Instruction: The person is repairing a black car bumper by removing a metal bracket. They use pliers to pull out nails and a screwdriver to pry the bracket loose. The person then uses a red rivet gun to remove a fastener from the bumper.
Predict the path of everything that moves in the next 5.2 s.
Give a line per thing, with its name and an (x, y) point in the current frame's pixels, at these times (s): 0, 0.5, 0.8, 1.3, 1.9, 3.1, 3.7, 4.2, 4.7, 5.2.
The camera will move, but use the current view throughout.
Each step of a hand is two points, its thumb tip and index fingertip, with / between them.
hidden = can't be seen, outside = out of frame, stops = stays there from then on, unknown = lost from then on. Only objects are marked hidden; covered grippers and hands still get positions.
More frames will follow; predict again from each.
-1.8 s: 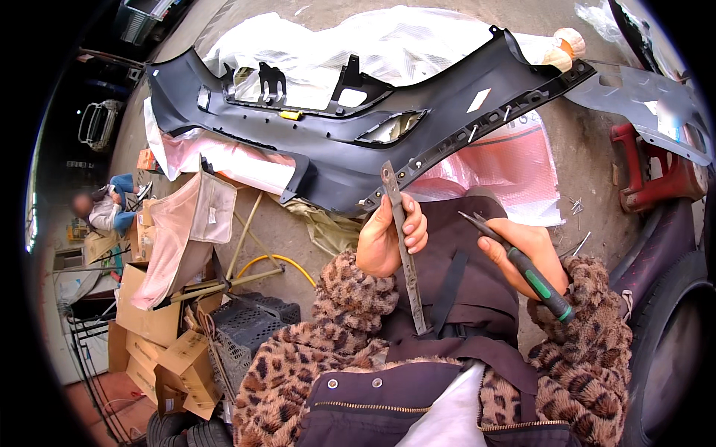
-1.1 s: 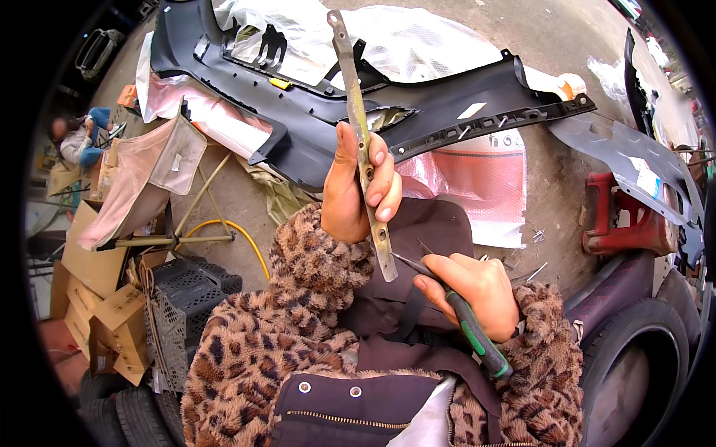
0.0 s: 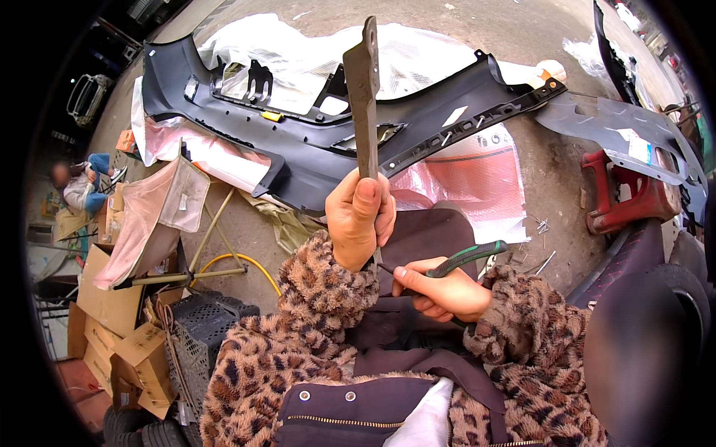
long metal bracket with holes: (367, 151) (420, 177) (425, 179) (487, 259) (515, 305) (442, 212) (446, 250) (425, 242) (432, 242) (425, 236)
green-handled needle-nose pliers: (439, 272) (425, 295) (417, 289) (475, 279) (553, 260) (496, 251) (474, 270) (489, 267) (472, 291) (485, 257)
left hand: (363, 183)/(386, 201) (419, 200)/(418, 212) (429, 209)/(418, 216) (480, 275)/(484, 240) (537, 295)/(576, 230) (444, 207)/(442, 233) (444, 253)/(439, 263) (420, 242)/(428, 263) (434, 234)/(434, 257) (431, 230)/(428, 249)
right hand: (400, 269)/(402, 290) (415, 282)/(414, 269) (404, 281)/(407, 273) (441, 249)/(435, 254) (550, 227)/(550, 222) (471, 235)/(471, 232) (479, 256)/(471, 285) (456, 264)/(463, 263) (470, 261)/(480, 247) (450, 249)/(451, 271)

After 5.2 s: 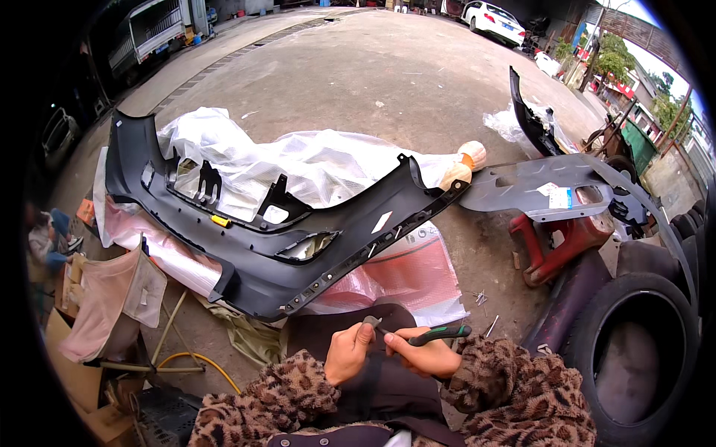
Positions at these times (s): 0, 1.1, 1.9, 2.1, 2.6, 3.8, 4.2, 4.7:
long metal bracket with holes: (367, 330) (385, 320) (361, 315) (356, 317) (340, 310) (312, 339) (314, 344) (305, 352)
green-handled needle-nose pliers: (420, 339) (416, 343) (395, 331) (403, 327) (393, 336) (357, 328) (365, 336) (367, 355)
left hand: (371, 325)/(371, 340) (381, 312)/(382, 332) (357, 321)/(368, 315) (357, 319)/(362, 317) (352, 298)/(349, 307) (306, 305)/(311, 324) (306, 306)/(314, 324) (325, 300)/(327, 318)
right hand: (388, 337)/(393, 355) (406, 328)/(419, 326) (382, 317)/(389, 340) (378, 326)/(385, 342) (373, 325)/(386, 318) (327, 335)/(340, 356) (330, 342)/(347, 349) (363, 334)/(362, 321)

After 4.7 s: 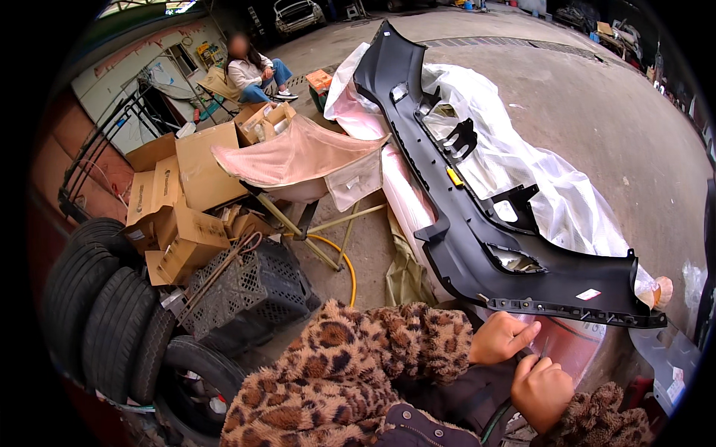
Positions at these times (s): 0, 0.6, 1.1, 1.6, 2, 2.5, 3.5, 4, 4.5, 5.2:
long metal bracket with holes: (487, 352) (471, 353) (478, 355) (487, 357) (495, 361) (488, 351) (478, 352) (479, 352) (489, 345) (503, 350)
green-handled needle-nose pliers: (515, 391) (531, 366) (498, 387) (530, 375) (515, 391) (499, 392) (523, 371) (530, 371) (543, 363) (539, 366)
left hand: (536, 327)/(517, 339) (519, 302)/(501, 331) (523, 302)/(502, 331) (530, 305)/(508, 335) (541, 313)/(515, 345) (534, 288)/(514, 324) (538, 296)/(519, 322) (538, 297)/(518, 323) (552, 278)/(534, 312) (546, 272)/(536, 311)
right hand: (530, 374)/(539, 364) (518, 345)/(496, 366) (518, 361)/(529, 349) (523, 352)/(499, 367) (525, 365)/(507, 371) (500, 369)/(514, 376) (521, 353)/(532, 358) (522, 353)/(533, 361) (536, 344)/(543, 351) (537, 347)/(550, 352)

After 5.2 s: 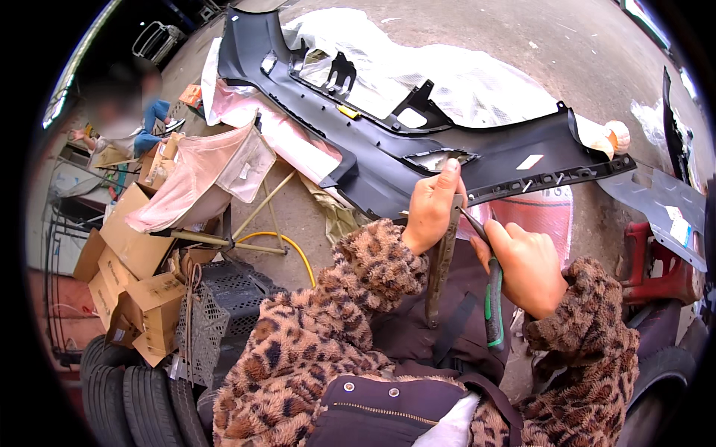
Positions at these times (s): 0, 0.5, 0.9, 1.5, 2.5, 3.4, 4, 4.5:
green-handled needle-nose pliers: (493, 265) (508, 268) (530, 282) (495, 291) (478, 322) (509, 317) (520, 287) (517, 309)
left hand: (449, 160)/(462, 205) (481, 169)/(482, 202) (505, 190)/(499, 217) (480, 192)/(481, 217) (468, 202)/(466, 228) (478, 208)/(477, 233) (482, 204)/(479, 226) (453, 173)/(460, 217)
right hand: (481, 244)/(500, 244) (499, 236)/(513, 240) (513, 257)/(522, 249) (496, 254)/(513, 254) (499, 260)/(504, 242) (485, 272)/(495, 273) (496, 259)/(493, 282) (494, 274)/(513, 272)

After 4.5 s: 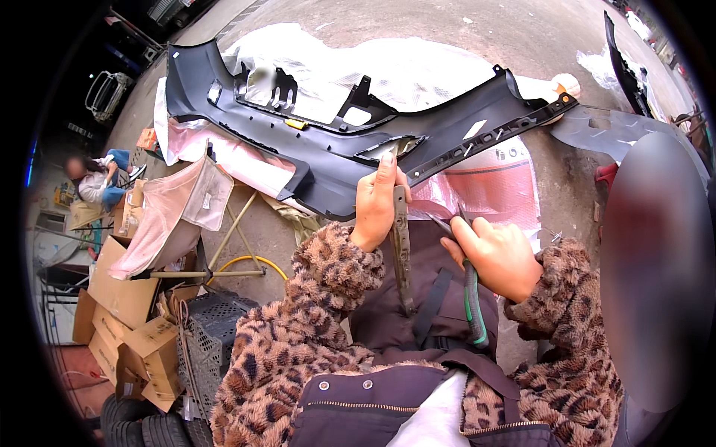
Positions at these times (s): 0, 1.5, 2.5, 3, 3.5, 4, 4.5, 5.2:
long metal bracket with holes: (402, 251) (421, 237) (425, 224) (421, 230) (417, 235) (424, 227) (419, 228) (416, 218)
green-handled needle-nose pliers: (469, 268) (508, 313) (522, 297) (531, 286) stops
silver blind rivet: hidden hidden hidden (490, 223) (447, 221) (455, 220) (440, 216) (432, 212)
left hand: (384, 153)/(404, 194) (421, 179)/(409, 172) (416, 182)/(402, 170) (432, 201)/(427, 172) (437, 227)/(439, 191) (442, 229)/(448, 199) (438, 230)/(438, 199) (426, 227)/(432, 190)
right hand: (451, 242)/(470, 236) (509, 318)/(520, 317) (525, 263)/(529, 269) (496, 230)/(501, 225) (451, 227)/(458, 219) (459, 223)/(464, 218) (454, 235)/(456, 226) (438, 220)/(441, 221)

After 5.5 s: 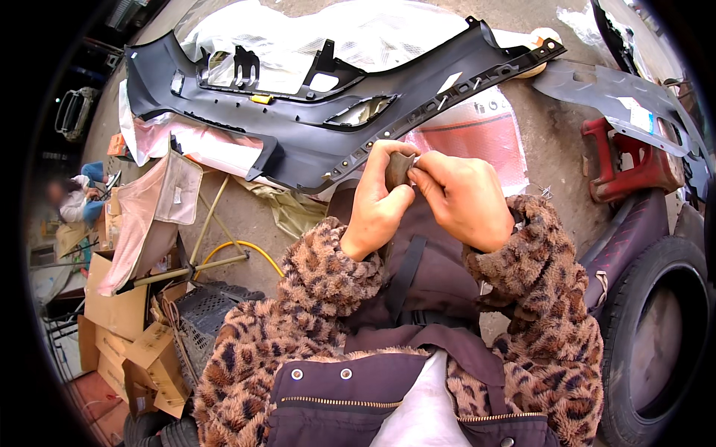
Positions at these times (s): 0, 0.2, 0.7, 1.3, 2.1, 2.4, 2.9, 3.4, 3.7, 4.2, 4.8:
long metal bracket with holes: (396, 179) (393, 180) (416, 172) (368, 192) (323, 162) (360, 170) (408, 145) (396, 144) (479, 61) (480, 67) (503, 114)
silver blind rivet: (413, 163) (416, 167) (353, 216) (459, 217) (496, 218) (494, 200) hidden hidden hidden hidden hidden
left hand: (408, 189)/(413, 151) (405, 186)/(411, 150) (432, 179)/(432, 150) (314, 109)/(334, 110) (235, 156)/(247, 152) (263, 147)/(274, 141) (289, 98)/(303, 94) (289, 79)/(301, 79) (323, 15)/(342, 9) (411, 89)/(425, 95) (454, 138)/(457, 139)
right hand: (418, 173)/(429, 176) (426, 175)/(440, 182) (395, 231)/(398, 221) (492, 240)/(487, 241) (490, 223)/(488, 223) (493, 204)/(489, 205) (515, 212)/(511, 212) (522, 221)/(522, 221) (591, 119)/(566, 91) (566, 42)/(562, 50) (561, 94)/(560, 87)

